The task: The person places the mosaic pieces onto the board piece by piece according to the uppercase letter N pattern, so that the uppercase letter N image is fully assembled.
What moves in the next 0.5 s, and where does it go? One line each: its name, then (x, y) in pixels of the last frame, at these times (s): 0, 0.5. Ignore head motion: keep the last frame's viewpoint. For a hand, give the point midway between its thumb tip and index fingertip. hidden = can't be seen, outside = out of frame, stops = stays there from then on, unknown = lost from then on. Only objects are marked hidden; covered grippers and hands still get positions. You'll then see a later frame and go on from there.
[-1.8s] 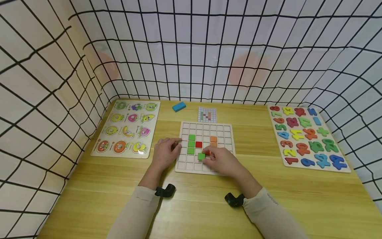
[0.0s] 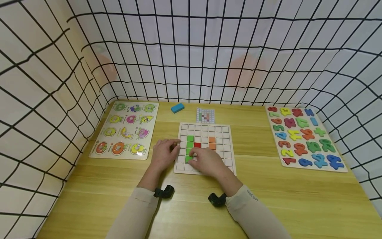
right hand: (191, 159) (214, 154)

